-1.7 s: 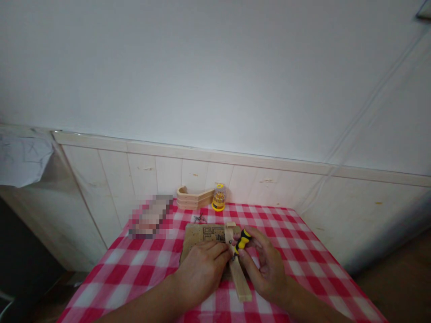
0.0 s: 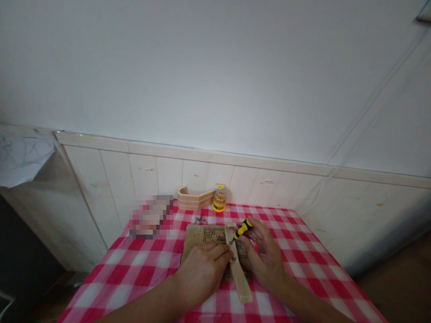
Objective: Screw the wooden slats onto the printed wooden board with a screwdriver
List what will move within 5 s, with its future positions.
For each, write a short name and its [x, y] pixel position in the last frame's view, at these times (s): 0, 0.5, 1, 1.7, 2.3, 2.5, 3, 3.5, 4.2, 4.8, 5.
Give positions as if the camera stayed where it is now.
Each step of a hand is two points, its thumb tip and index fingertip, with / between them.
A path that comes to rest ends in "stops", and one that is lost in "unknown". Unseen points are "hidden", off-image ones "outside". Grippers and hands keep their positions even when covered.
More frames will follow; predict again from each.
yellow and black screwdriver: [242, 230] [243, 229] [247, 237] [245, 240] [246, 242] [246, 241] [247, 228] [245, 227] [244, 228] [248, 236] [248, 237]
right hand: [244, 236]/[246, 219] [243, 235]/[248, 218] [247, 242]/[252, 222] [246, 249]/[249, 228] [243, 245]/[249, 228] [243, 244]/[250, 226] [245, 234]/[251, 217] [244, 233]/[249, 214] [244, 234]/[246, 216] [249, 243]/[253, 223] [249, 246]/[253, 224]

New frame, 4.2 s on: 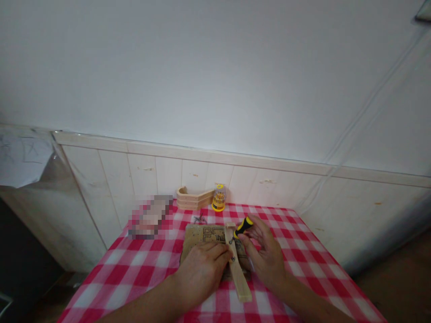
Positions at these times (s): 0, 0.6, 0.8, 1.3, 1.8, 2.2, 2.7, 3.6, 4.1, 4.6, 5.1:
yellow and black screwdriver: [243, 227] [247, 235] [247, 237] [244, 241] [243, 239] [247, 236] [244, 228] [244, 229] [247, 235] [245, 239] [244, 240]
right hand: [243, 233]/[245, 215] [248, 242]/[252, 222] [248, 245]/[252, 223] [247, 249]/[248, 228] [245, 248]/[247, 226] [247, 242]/[251, 221] [245, 235]/[248, 216] [242, 235]/[248, 219] [247, 243]/[252, 222] [248, 246]/[249, 224] [246, 248]/[249, 226]

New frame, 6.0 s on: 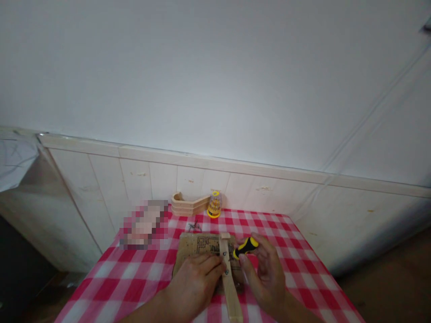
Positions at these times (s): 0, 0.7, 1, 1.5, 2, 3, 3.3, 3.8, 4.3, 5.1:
yellow and black screwdriver: [244, 248] [240, 240] [238, 239] [238, 241] [239, 242] [239, 254] [239, 254] [240, 252] [242, 236] [238, 238]
right hand: [245, 254]/[251, 235] [242, 246]/[246, 228] [241, 245]/[245, 227] [238, 246]/[242, 231] [238, 247]/[242, 233] [241, 264]/[244, 241] [240, 262]/[243, 241] [237, 257]/[245, 239] [240, 241]/[247, 223] [240, 244]/[242, 227]

